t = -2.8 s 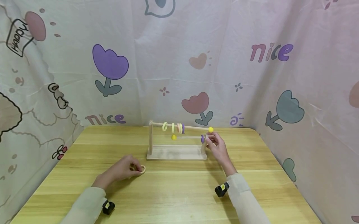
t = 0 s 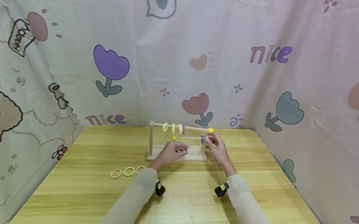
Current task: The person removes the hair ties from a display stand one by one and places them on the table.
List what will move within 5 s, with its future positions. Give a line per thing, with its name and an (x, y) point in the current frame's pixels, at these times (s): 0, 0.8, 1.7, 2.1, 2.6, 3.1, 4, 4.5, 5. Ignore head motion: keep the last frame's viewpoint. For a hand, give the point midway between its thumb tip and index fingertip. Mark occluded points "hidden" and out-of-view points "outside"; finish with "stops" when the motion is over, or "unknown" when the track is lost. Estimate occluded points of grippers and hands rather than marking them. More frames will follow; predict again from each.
purple hair tie: (203, 140) (203, 140) (202, 140) (197, 140) (190, 139) (187, 139) (182, 139) (179, 140) (172, 138)
left hand: (185, 151) (197, 146) (199, 144) (195, 145) (188, 144) (184, 145) (178, 146) (174, 145) (169, 143)

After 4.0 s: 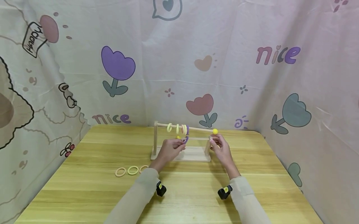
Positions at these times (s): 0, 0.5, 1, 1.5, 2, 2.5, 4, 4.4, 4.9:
purple hair tie: (186, 139) (183, 140) (176, 138) (173, 141) (172, 149) (167, 154) (156, 166) (156, 167) (155, 169)
left hand: (181, 146) (177, 145) (172, 143) (169, 147) (165, 155) (159, 160) (148, 172) (148, 173) (147, 174)

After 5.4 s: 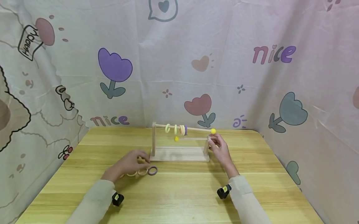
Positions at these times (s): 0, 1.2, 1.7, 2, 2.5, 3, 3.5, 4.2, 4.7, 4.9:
left hand: (145, 168) (151, 122) (152, 123) stops
right hand: (207, 139) (206, 139) (207, 139) (206, 139) (207, 139) (206, 139) (207, 137) (187, 135) (182, 133) (183, 132)

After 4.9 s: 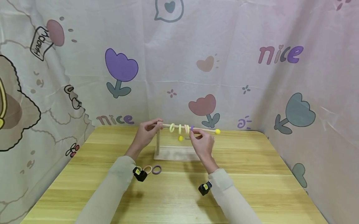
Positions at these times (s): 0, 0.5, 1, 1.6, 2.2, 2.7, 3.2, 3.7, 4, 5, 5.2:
purple hair tie: (191, 130) (196, 133) (199, 134) (209, 134) (215, 134) (217, 133) (223, 132) (226, 135) (223, 136) (208, 141) (203, 143)
pale yellow hair tie: (188, 129) (193, 131) (195, 131) (201, 131) stops
pink hair tie: (186, 129) (190, 131) (192, 131) (198, 131) stops
right hand: (188, 132) (192, 139) (197, 141) (206, 138) (213, 138) (217, 136) (221, 135) (224, 137) (222, 139) (206, 145) (203, 147)

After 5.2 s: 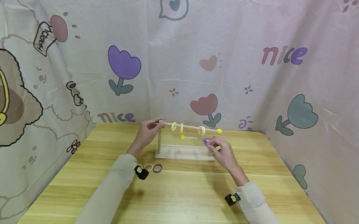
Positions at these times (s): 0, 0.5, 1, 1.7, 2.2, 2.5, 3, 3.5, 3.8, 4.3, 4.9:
purple hair tie: (205, 142) (197, 147) (190, 151) (181, 156) (174, 160) (171, 163) (168, 167) stops
right hand: (204, 146) (194, 152) (187, 156) (178, 161) (172, 164) (169, 168) (166, 172) stops

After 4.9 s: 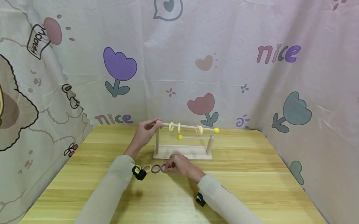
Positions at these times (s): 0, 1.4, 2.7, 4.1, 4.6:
right hand: (162, 173) (191, 138) (199, 130) (201, 130) (206, 130)

